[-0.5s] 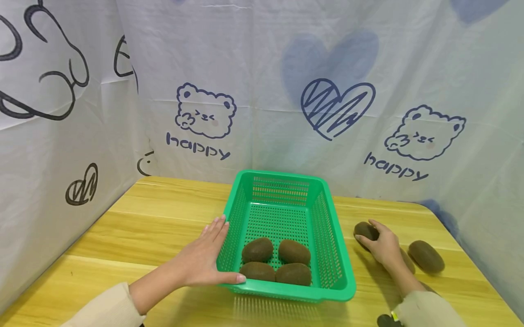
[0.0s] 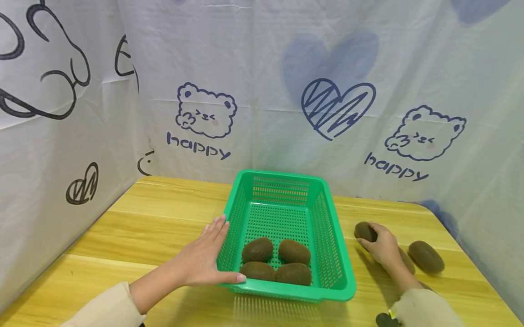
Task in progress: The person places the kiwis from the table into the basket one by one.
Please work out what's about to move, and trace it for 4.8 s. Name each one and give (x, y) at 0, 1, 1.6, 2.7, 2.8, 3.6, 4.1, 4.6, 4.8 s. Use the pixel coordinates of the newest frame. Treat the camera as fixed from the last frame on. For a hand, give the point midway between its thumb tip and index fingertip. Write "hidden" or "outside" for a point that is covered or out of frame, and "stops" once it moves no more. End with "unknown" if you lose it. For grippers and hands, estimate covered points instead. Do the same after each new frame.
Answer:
brown kiwi: (366, 233) (357, 234) (360, 233) (359, 215) (358, 214) (328, 207) (305, 215) (294, 228) (294, 231)
right hand: (357, 228) (351, 230) (354, 229) (354, 211) (353, 209) (324, 204) (301, 211) (291, 223) (291, 226)

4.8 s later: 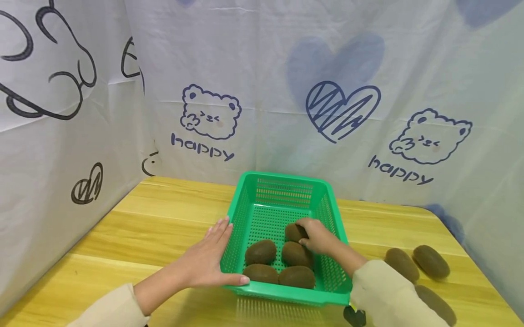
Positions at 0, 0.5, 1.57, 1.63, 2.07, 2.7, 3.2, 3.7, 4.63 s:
right hand: (294, 228) (297, 223) (322, 215) (324, 216) (339, 222) (360, 240) (381, 248) (391, 252) (385, 253)

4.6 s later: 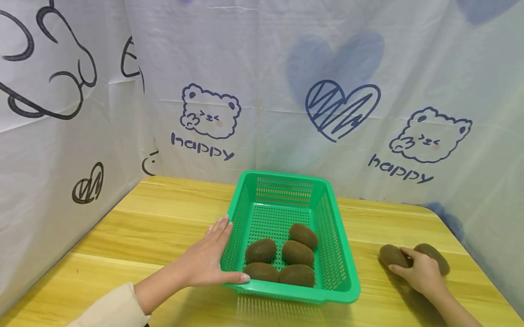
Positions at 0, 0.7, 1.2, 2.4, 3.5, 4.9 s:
brown kiwi: (395, 259) (388, 247) (383, 239) (348, 214) (293, 214) (275, 234)
right hand: (385, 251) (380, 242) (374, 233) (341, 209) (289, 210) (277, 216)

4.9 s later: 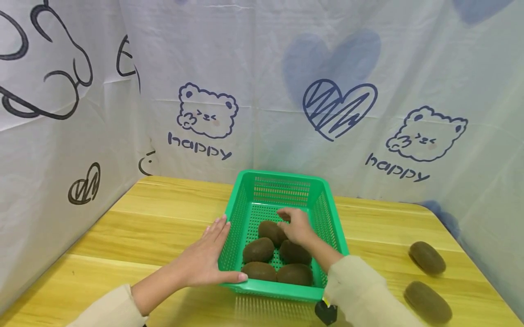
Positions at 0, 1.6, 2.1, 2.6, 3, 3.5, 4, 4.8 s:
right hand: (274, 215) (307, 226) (325, 228) (347, 234) (358, 244) (375, 259) (392, 270) (414, 291)

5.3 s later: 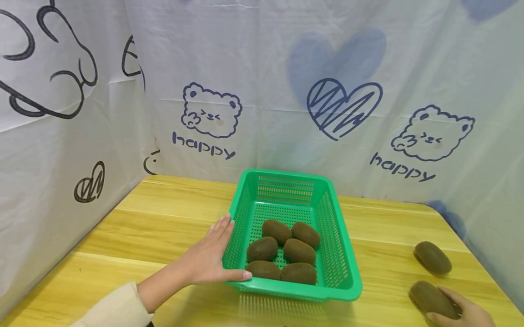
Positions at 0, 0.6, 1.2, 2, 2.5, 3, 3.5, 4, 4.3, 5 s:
brown kiwi: (433, 302) (427, 292) (406, 278) (395, 246) (374, 231) (348, 220) (328, 213) (318, 216) (314, 217) (291, 212)
right hand: (423, 293) (415, 280) (398, 261) (385, 233) (367, 220) (342, 209) (325, 205) (316, 208) (313, 211) (317, 208)

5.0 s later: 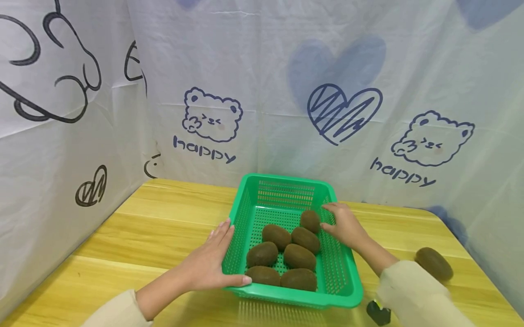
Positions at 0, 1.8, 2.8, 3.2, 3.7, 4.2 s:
right hand: (318, 212) (394, 235) (417, 247) (421, 247) (425, 253) (424, 255)

